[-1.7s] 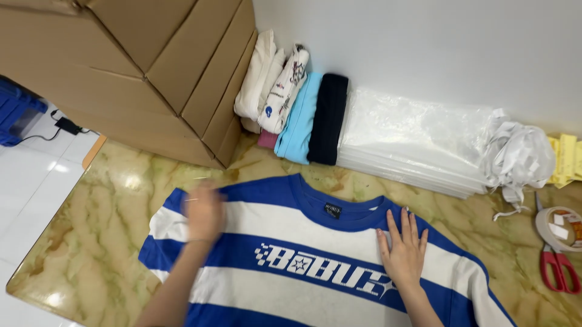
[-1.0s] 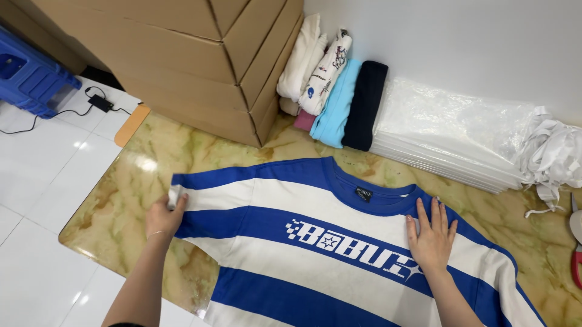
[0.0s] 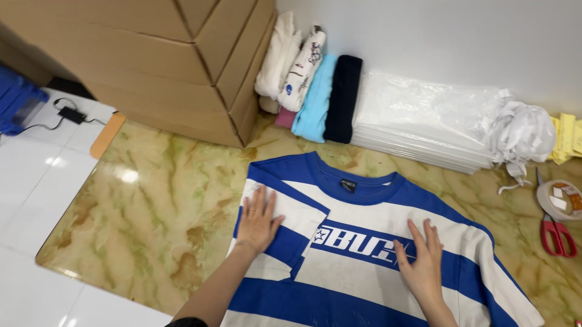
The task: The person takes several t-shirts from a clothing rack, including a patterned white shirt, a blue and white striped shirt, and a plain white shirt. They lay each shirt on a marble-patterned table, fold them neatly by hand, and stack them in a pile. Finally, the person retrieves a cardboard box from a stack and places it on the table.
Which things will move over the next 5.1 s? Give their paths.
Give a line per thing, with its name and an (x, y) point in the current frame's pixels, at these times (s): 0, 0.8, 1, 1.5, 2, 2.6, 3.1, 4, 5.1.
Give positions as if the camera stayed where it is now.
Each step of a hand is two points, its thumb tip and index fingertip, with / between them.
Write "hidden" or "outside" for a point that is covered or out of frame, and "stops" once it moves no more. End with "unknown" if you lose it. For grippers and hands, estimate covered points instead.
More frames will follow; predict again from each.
blue and white striped t-shirt: (350, 259) (339, 264) (343, 265) (342, 266) (336, 269) (337, 269) (335, 255) (334, 269) (332, 290)
left hand: (282, 215)/(274, 190) (339, 236)/(342, 209) (368, 242)/(369, 220) (380, 225)/(386, 238) (377, 240)/(378, 240) (342, 226)/(340, 214) (254, 183)/(239, 174) (234, 212)/(246, 208) (251, 225)/(253, 206)
right hand: (398, 243)/(410, 221) (503, 294)/(519, 310) (560, 282)/(572, 299) (374, 294)/(386, 266) (387, 303)/(388, 294) (446, 230)/(463, 219) (444, 224)/(453, 221) (459, 258)/(444, 249) (434, 271)/(438, 252)

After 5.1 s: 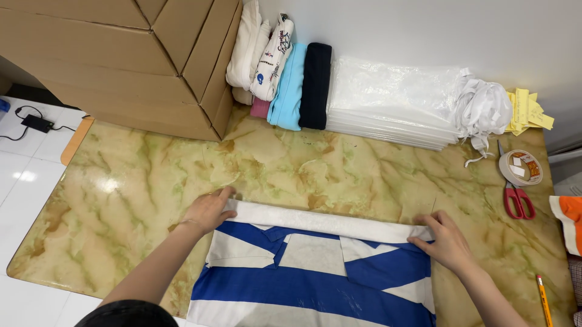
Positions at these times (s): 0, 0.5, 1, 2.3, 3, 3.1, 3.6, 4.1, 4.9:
blue and white striped t-shirt: (316, 268) (313, 288) (315, 293) (315, 303) (310, 300) (311, 302) (310, 295) (307, 307) (308, 294)
left hand: (234, 214)/(234, 196) (211, 245)/(221, 241) (227, 249)/(229, 234) (223, 272)/(219, 255) (217, 271)/(213, 252) (221, 272)/(211, 263) (234, 246)/(227, 233) (229, 282)/(223, 251) (223, 269)/(220, 246)
right hand: (410, 241)/(413, 223) (424, 291)/(415, 279) (410, 282)/(415, 273) (409, 304)/(416, 288) (409, 305)/(411, 296) (403, 312)/(414, 309) (398, 275)/(402, 257) (398, 303)/(403, 274) (396, 286)/(399, 260)

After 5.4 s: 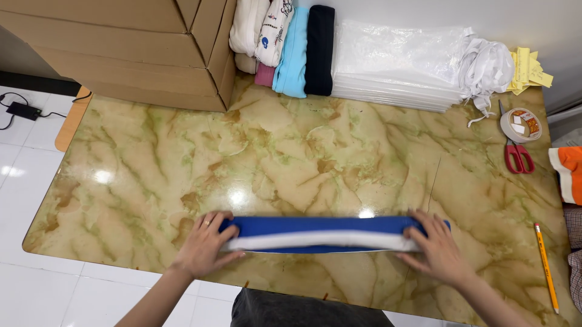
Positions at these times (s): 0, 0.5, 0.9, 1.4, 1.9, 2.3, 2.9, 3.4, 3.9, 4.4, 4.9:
blue and white striped t-shirt: (323, 234) (328, 240) (386, 252) (407, 234) (395, 198) (327, 66) (295, 30) (304, 32) stops
left hand: (242, 250)/(233, 237) (246, 257)/(244, 238) (373, 240)/(380, 233) (406, 244)/(403, 213) (380, 212)/(376, 191) (298, 156)/(294, 144) (278, 176)/(280, 170) (289, 192)/(292, 183) (322, 267)/(330, 257) outside outside
right hand: (400, 254)/(407, 237) (334, 247)/(331, 231) (353, 236)/(340, 233) (393, 259)/(393, 270) (383, 196)/(381, 197) (331, 46)/(332, 58) (304, 50)/(316, 47) (375, 185)/(368, 180) outside outside outside

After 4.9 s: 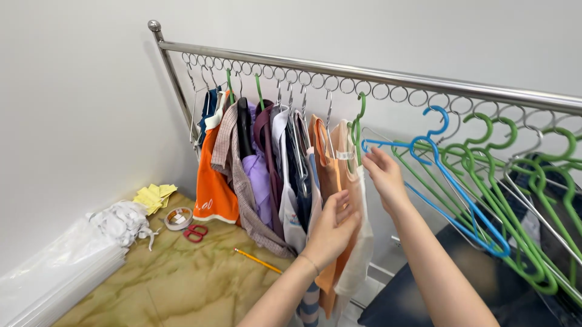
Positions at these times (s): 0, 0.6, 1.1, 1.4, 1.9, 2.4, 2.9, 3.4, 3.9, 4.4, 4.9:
plain white t-shirt: (356, 223) (380, 242) (372, 263) (356, 268) (359, 263) (361, 287) outside outside outside outside outside
green plastic hanger: (357, 145) (365, 159) (422, 198) (442, 200) (409, 185) (409, 179) (409, 179) hidden hidden hidden hidden
left hand: (358, 215)/(345, 191) (401, 208)/(377, 214) (372, 216)/(365, 232) (358, 217)/(356, 229) (369, 219)/(364, 225) (370, 239)/(367, 244) outside outside outside outside outside
right hand: (361, 158)/(372, 150) (359, 148)/(352, 145) (392, 161)/(382, 165) (427, 156)/(413, 160) (404, 155)/(403, 163) (367, 274)/(380, 253) outside outside outside (229, 284)/(226, 282) (125, 267)/(134, 261)

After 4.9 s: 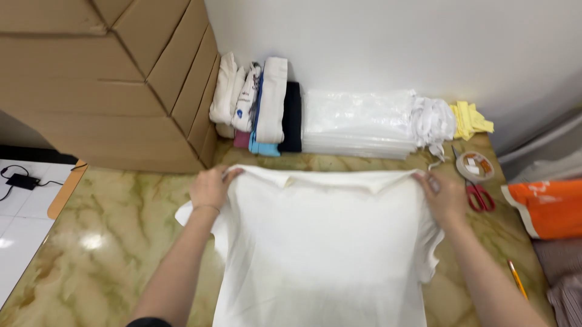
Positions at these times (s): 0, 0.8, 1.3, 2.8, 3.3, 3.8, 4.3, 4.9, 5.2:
plain white t-shirt: (323, 250) (319, 224) (323, 238) (320, 236) (320, 252) (319, 246) (318, 244) (319, 257) (320, 275)
left hand: (239, 171)/(230, 173) (223, 202)/(216, 212) (210, 210)/(198, 221) (248, 194)/(245, 190) (245, 206)/(241, 205) (255, 205)/(256, 197) (243, 210)/(247, 200) (255, 219)/(252, 211) (246, 235)/(251, 226)
right hand: (418, 179)/(424, 179) (427, 221)/(433, 226) (433, 233)/(439, 242) (386, 187)/(391, 180) (396, 208)/(403, 201) (381, 196)/(383, 189) (388, 206)/(384, 198) (380, 220)/(389, 210) (392, 229)/(391, 221)

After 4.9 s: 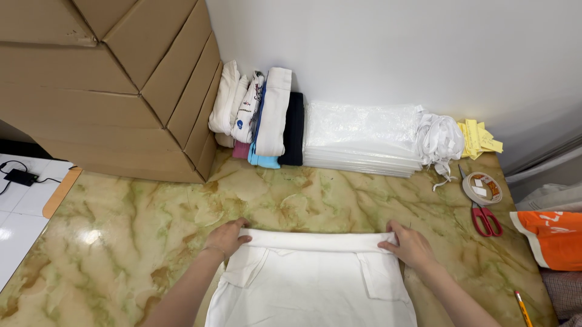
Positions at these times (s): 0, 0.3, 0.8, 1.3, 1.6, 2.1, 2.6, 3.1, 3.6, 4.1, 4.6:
plain white t-shirt: (314, 280) (314, 299) (312, 308) (311, 324) outside outside outside outside outside (310, 326) outside
left hand: (249, 236)/(246, 227) (239, 252)/(244, 243) (241, 265)/(239, 249) (238, 296)/(235, 291) (243, 291)/(242, 270) (234, 308)/(233, 291) (245, 296)/(239, 276) (236, 305)/(225, 295) (238, 308)/(237, 285) (229, 288)/(231, 273) (235, 300)/(230, 275)
right hand: (380, 243)/(389, 233) (392, 253)/(391, 245) (384, 279)/(385, 257) (393, 312)/(395, 301) (384, 300)/(387, 277) (385, 324)/(391, 311) (380, 307)/(389, 290) outside/(395, 323) outside/(385, 304) (375, 288)/(380, 276) (370, 305)/(371, 273)

